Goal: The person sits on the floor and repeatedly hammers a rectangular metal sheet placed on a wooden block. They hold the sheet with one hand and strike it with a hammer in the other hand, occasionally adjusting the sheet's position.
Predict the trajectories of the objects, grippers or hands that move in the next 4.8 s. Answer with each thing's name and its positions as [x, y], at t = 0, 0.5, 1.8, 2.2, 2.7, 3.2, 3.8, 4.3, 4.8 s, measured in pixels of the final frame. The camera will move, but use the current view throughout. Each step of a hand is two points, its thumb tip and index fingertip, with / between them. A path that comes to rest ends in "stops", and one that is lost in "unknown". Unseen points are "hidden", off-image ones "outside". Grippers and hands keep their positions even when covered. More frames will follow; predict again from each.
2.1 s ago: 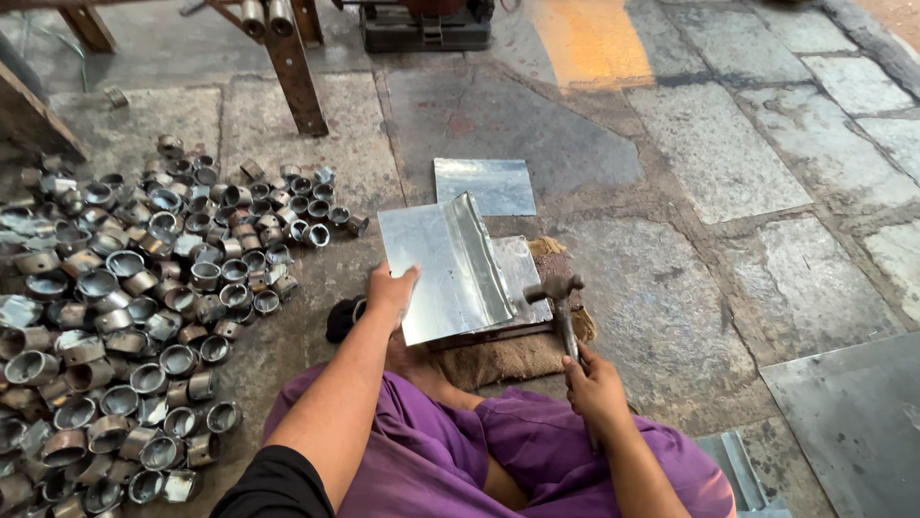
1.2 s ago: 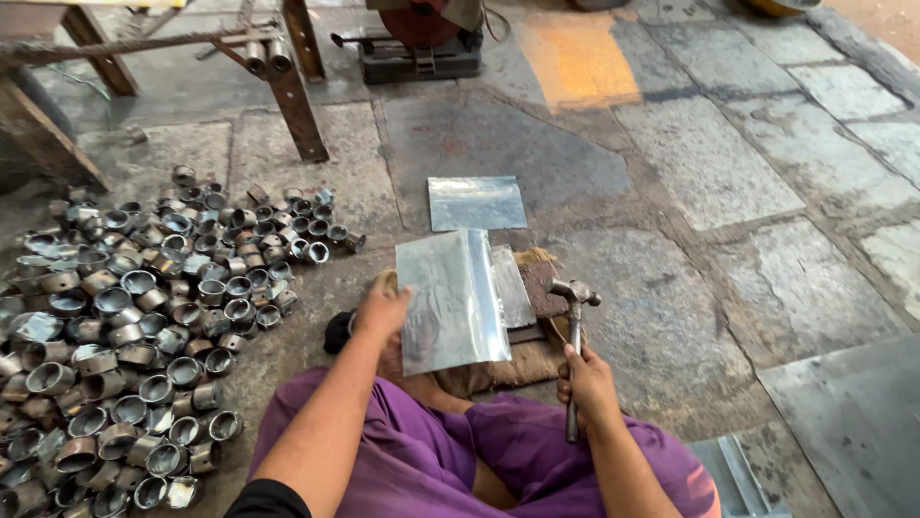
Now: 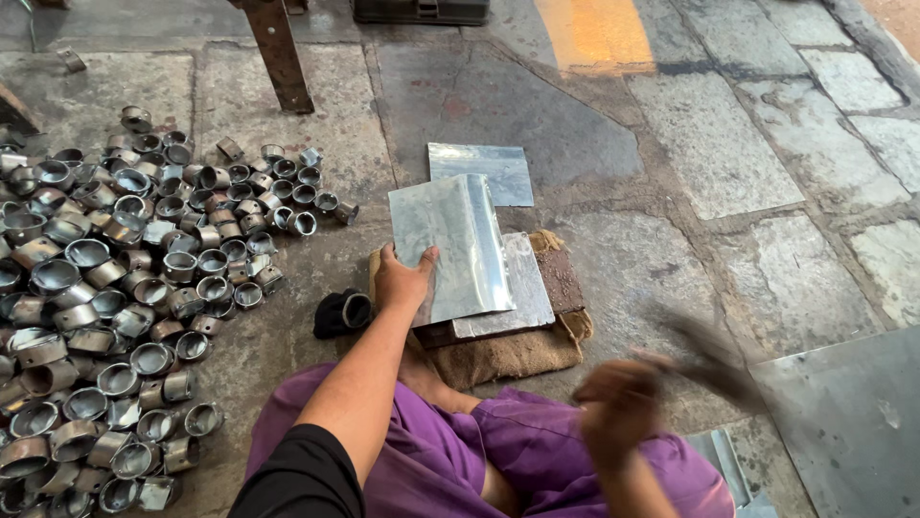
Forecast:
rectangular shiny metal sheet: [450, 249] [454, 251] [455, 252] [459, 256] [462, 256] [460, 264] [461, 267] [461, 273] [462, 277]
ball-peen hammer: [678, 368] [825, 399] [632, 337] [714, 317] [631, 273] [546, 310] [528, 303] [539, 319] [791, 348]
left hand: [436, 249]/[390, 244] [443, 251]/[390, 238] [441, 255]/[388, 236] [443, 258]/[390, 237] [447, 262]/[394, 238] [445, 265]/[394, 244] [442, 270]/[388, 240] stops
right hand: [581, 376]/[589, 352] [707, 392]/[726, 362] [602, 366]/[624, 341] [656, 372]/[670, 347] [621, 337]/[635, 311] [559, 358]/[572, 325] [546, 362]/[551, 332] [556, 355]/[565, 332] [718, 374]/[738, 350]

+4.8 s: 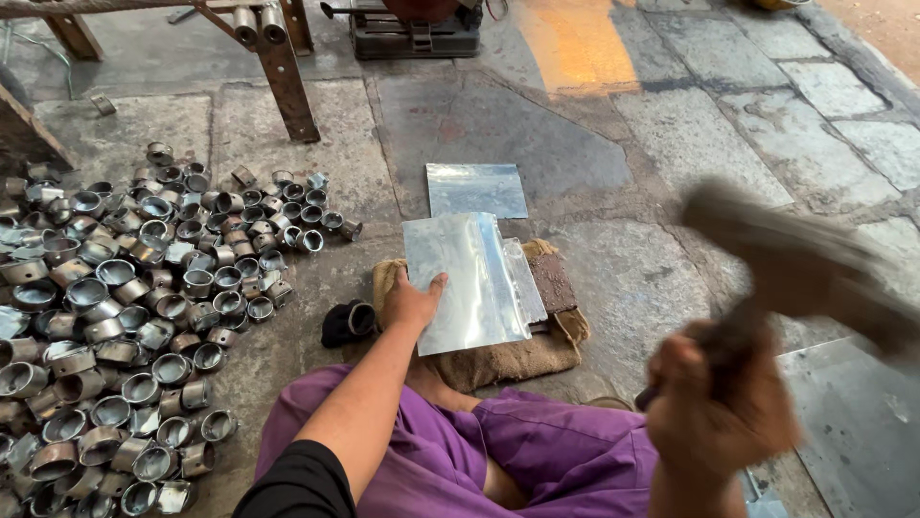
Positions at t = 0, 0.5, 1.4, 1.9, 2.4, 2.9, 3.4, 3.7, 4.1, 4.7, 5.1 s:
rectangular shiny metal sheet: [464, 282] [466, 281] [465, 285] [466, 290] [467, 289] [470, 300] [472, 308] [470, 306] [472, 311] stops
ball-peen hammer: [750, 309] [573, 282] [779, 341] [714, 261] [598, 263] [534, 313] [703, 341] [616, 251] [549, 294] [690, 307] [831, 272]
left hand: [444, 278]/[399, 265] [446, 276]/[406, 263] [444, 280]/[406, 264] [446, 288]/[405, 267] [446, 288]/[404, 263] [450, 306]/[402, 269] [449, 309]/[407, 269] [445, 314]/[407, 273] [447, 312]/[403, 264] [444, 320]/[407, 266] [447, 323]/[404, 265]
right hand: [687, 338]/[705, 316] [569, 325]/[575, 305] [690, 350]/[690, 334] [666, 311]/[677, 293] [592, 310]/[591, 294] [551, 332]/[556, 311] [634, 325]/[643, 305] [612, 301]/[626, 269] [544, 324]/[547, 302] [624, 314]/[639, 296] [766, 297]/[784, 266]

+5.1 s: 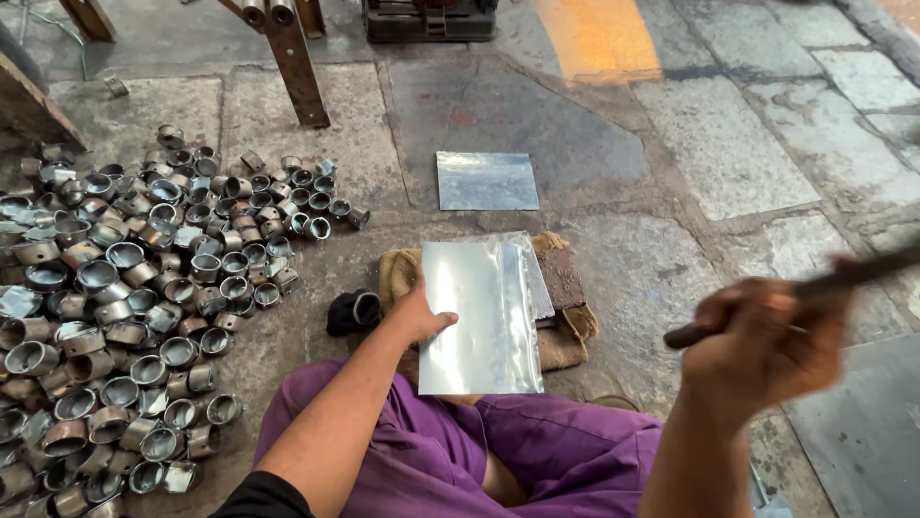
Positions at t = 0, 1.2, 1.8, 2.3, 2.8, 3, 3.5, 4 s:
rectangular shiny metal sheet: [477, 317] [475, 329] [472, 330] [470, 326] [456, 307] [453, 314] stops
ball-peen hammer: [848, 279] [684, 200] [580, 248] [528, 269] [668, 231] [542, 264] [752, 211] [599, 256]
left hand: [454, 322]/[412, 262] [450, 326]/[413, 271] [449, 328]/[411, 271] [444, 322]/[411, 272] [429, 286]/[407, 257] [424, 290]/[406, 264] [429, 286]/[412, 262] [427, 283]/[410, 262]
right hand: [778, 303]/[798, 271] [621, 269]/[655, 239] [566, 298]/[584, 269] [547, 316]/[547, 283] [624, 287]/[660, 262] [557, 299]/[560, 270] [655, 274]/[665, 259] [588, 303]/[602, 280]

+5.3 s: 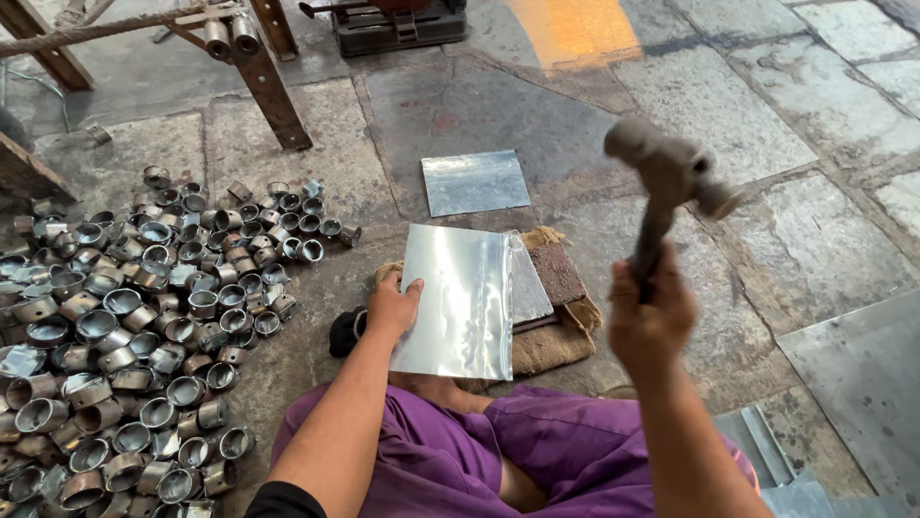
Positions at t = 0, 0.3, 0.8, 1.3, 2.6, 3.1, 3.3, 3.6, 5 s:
rectangular shiny metal sheet: [454, 301] [453, 299] [452, 287] [473, 273] [437, 256] stops
ball-peen hammer: [655, 223] [543, 278] [575, 294] [633, 290] [827, 382] [853, 342] [560, 321] [658, 269] [783, 358]
left hand: [420, 281]/[406, 278] [416, 278]/[405, 278] [412, 266]/[415, 277] [404, 284]/[431, 269] [417, 265]/[391, 254] [416, 264]/[390, 248] [415, 267]/[391, 252] stops
right hand: [617, 269]/[633, 249] [560, 316]/[566, 286] [578, 336]/[585, 332] [615, 307]/[622, 316] [685, 350]/[699, 327] [826, 345]/[825, 320] [580, 351]/[585, 336] [647, 326]/[657, 294] [658, 340]/[673, 317]

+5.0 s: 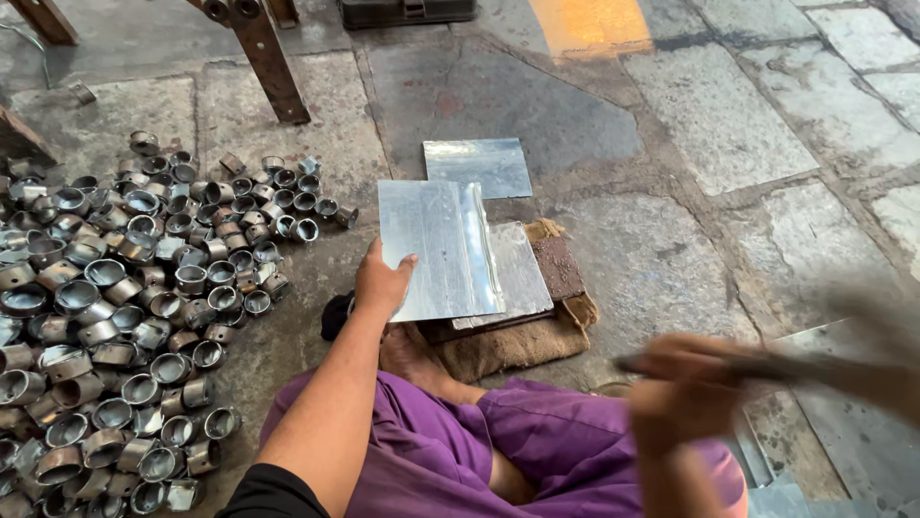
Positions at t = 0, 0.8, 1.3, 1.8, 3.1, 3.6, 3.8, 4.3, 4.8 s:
rectangular shiny metal sheet: [438, 249] [441, 260] [443, 261] [443, 263] [444, 263] [451, 269] stops
ball-peen hammer: [783, 368] [543, 305] [528, 319] [706, 344] [553, 295] [579, 303] [561, 268] [550, 298] [557, 298]
right hand: [658, 342]/[676, 321] [561, 353]/[569, 323] [547, 352]/[551, 323] [640, 349]/[641, 346] [564, 341]/[566, 328] [576, 340]/[578, 323] [576, 331]/[599, 294] [568, 344]/[570, 330] [556, 344]/[555, 325]

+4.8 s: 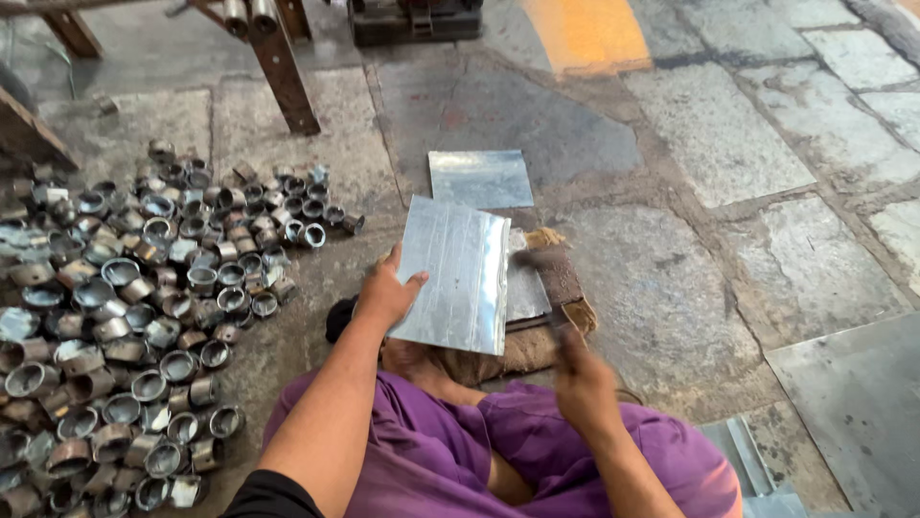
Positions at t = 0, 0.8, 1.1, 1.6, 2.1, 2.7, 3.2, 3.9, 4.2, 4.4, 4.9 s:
ball-peen hammer: [556, 299] [565, 271] [782, 326] [839, 297] [758, 193] [731, 187] [581, 227] [716, 190] [558, 281] [578, 238] [540, 283]
right hand: [556, 345]/[555, 326] [585, 327]/[593, 303] [657, 331]/[667, 312] [735, 303]/[737, 292] [689, 282]/[685, 280] [675, 286]/[685, 264] [589, 298]/[604, 273] [673, 278]/[680, 269] [567, 332]/[576, 307] [591, 306]/[608, 277] [567, 337]/[576, 308]

